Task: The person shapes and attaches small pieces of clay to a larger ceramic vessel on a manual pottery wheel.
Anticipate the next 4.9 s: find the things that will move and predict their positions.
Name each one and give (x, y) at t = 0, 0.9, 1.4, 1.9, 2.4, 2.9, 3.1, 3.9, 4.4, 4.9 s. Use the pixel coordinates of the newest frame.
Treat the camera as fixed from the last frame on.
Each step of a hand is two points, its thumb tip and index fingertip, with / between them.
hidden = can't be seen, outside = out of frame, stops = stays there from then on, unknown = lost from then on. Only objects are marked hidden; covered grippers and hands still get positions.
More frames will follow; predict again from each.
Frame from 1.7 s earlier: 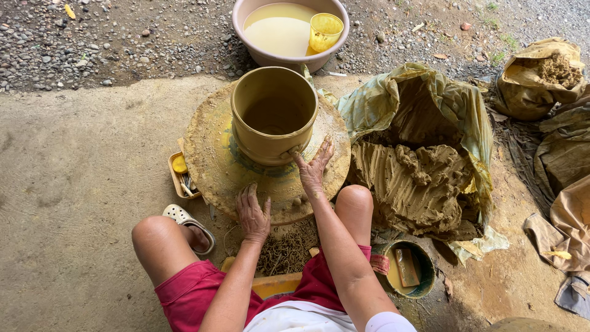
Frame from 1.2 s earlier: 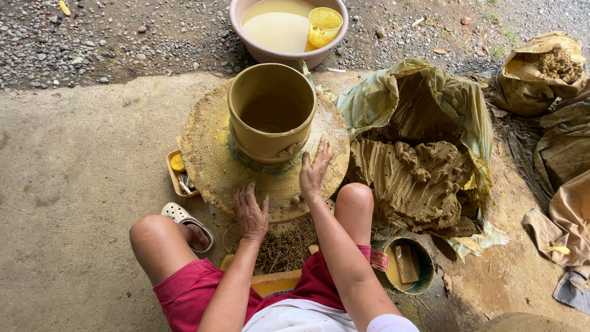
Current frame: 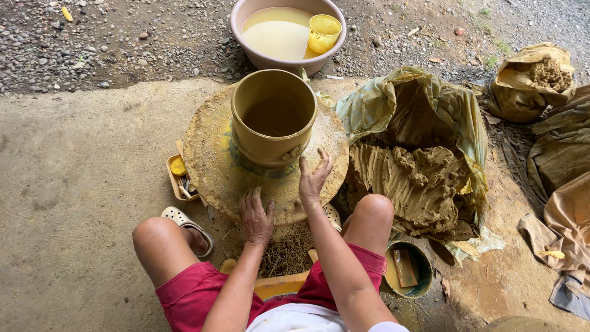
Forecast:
right hand: (297, 160)/(318, 151) (284, 159)/(322, 134) (287, 160)/(324, 135) (290, 160)/(328, 133) (294, 157)/(318, 148) (292, 157)/(315, 148) (292, 156)/(314, 147) (285, 172)/(300, 155) (286, 168)/(302, 150) (291, 167)/(299, 162)

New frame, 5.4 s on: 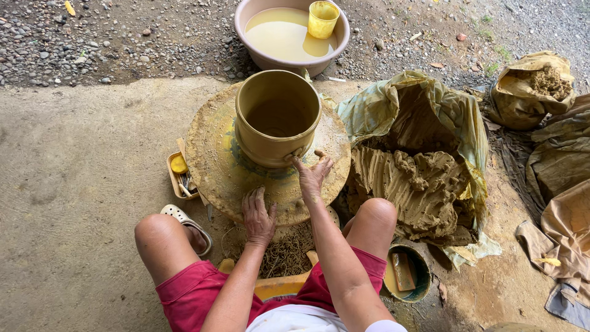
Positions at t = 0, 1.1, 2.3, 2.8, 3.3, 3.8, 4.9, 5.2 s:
left hand: (275, 202)/(260, 186) (274, 201)/(259, 186) (271, 201)/(256, 186) (270, 200)/(256, 185) (270, 200)/(256, 186) (271, 201)/(257, 186) (258, 195)/(243, 182) (250, 193)/(233, 181)
right hand: (288, 159)/(317, 152) (285, 159)/(322, 139) (289, 174)/(301, 156) (284, 170)/(304, 151) (291, 169)/(304, 152) (281, 171)/(299, 149) (288, 180)/(297, 159) (289, 170)/(317, 162)

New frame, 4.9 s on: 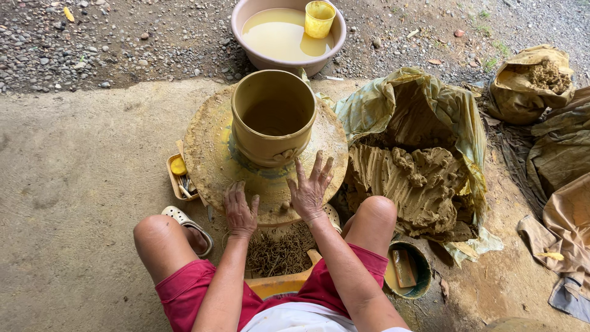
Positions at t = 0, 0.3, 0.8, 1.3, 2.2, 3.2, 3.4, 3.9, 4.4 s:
left hand: (257, 195)/(242, 181) (249, 192)/(232, 181) (248, 191)/(232, 179) (248, 192)/(232, 180) (244, 190)/(227, 175) (258, 212)/(257, 195) (283, 212)/(272, 192) (292, 220)/(271, 196) (224, 179)/(221, 169)
right hand: (287, 179)/(295, 158) (287, 170)/(316, 161) (284, 161)/(315, 156) (282, 161)/(317, 155) (301, 172)/(330, 148) (297, 195)/(291, 189) (301, 186)/(300, 180) (272, 125)/(267, 121) (350, 160)/(350, 154)

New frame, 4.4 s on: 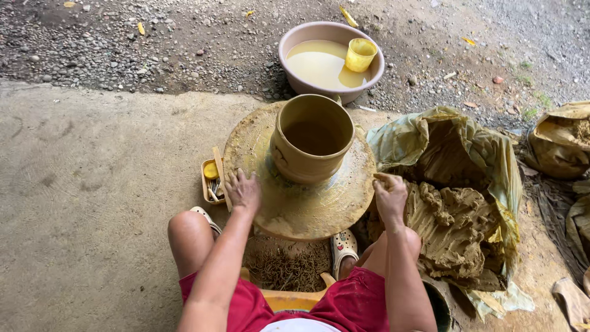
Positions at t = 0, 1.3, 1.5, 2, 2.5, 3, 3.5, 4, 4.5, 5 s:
small clay piece: hidden (267, 211) (266, 211) (276, 213) (276, 214) (271, 211) (276, 199) (307, 208) (297, 209) (303, 208)
left hand: (251, 183)/(249, 173) (277, 207)/(273, 200) (276, 208)/(272, 201) (286, 211)/(283, 202) (286, 213)/(282, 204) (280, 209)/(277, 199) (284, 200)/(282, 190) (301, 212)/(303, 200) (301, 211)/(302, 203) (304, 210)/(298, 193)
right hand: (375, 181)/(375, 175) (355, 199)/(356, 194) (354, 197)/(354, 192) (350, 197)/(351, 193) (349, 198)/(350, 193) (349, 198)/(349, 194) (334, 206)/(330, 200) (312, 217)/(309, 202) (314, 205)/(313, 197) (306, 216)/(307, 193)

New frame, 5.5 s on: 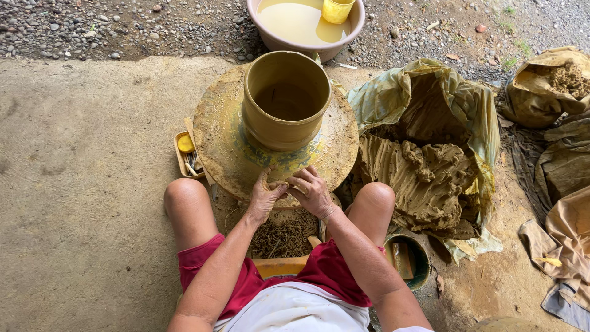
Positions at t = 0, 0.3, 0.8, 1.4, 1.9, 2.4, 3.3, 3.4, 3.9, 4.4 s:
small clay piece: (283, 185) (283, 185) (280, 185) (280, 183) (282, 183) (283, 184) (282, 180) (281, 180) (283, 181) (261, 157)
left hand: (285, 185)/(277, 165) (286, 186)/(277, 164) (284, 184)/(274, 165) (283, 179)/(274, 161) (288, 185)/(272, 162) (287, 185)/(277, 162) (289, 185)/(271, 155) (285, 180)/(272, 155) (287, 184)/(280, 166) (272, 157)/(265, 150)
right hand: (288, 190)/(289, 179) (288, 193)/(288, 181) (288, 190)/(289, 180) (291, 188)/(292, 179) (292, 189)/(292, 178) (292, 190)/(292, 179) (298, 185)/(298, 175) (297, 184)/(299, 175) (294, 184)/(295, 176) (303, 177)/(310, 155)

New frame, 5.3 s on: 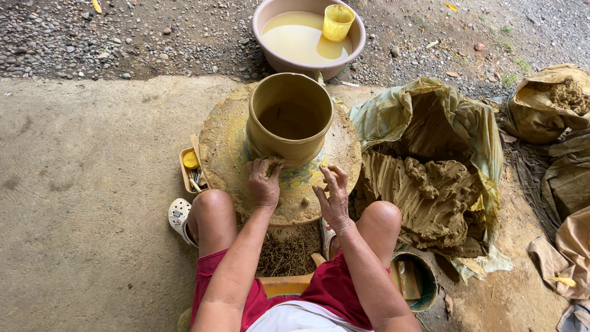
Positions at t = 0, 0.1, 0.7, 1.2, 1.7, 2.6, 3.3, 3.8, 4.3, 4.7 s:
small clay piece: (305, 202) (305, 202) (305, 202) (305, 202) (306, 200) (288, 201) (286, 202) stops
left hand: (282, 165)/(276, 161) (281, 164)/(276, 160) (285, 161)/(255, 152) (282, 158)/(248, 148) (276, 194)/(267, 185) (295, 206)/(290, 194) (292, 203)/(284, 188) (291, 204)/(281, 186) stops
right hand: (314, 187)/(320, 168) (314, 187)/(320, 168) (316, 187)/(321, 168) (313, 188)/(313, 175) (307, 201)/(304, 193) (300, 207)/(298, 187) (294, 212)/(294, 198) (294, 213)/(294, 202) (295, 212)/(294, 200) (294, 217)/(294, 196)

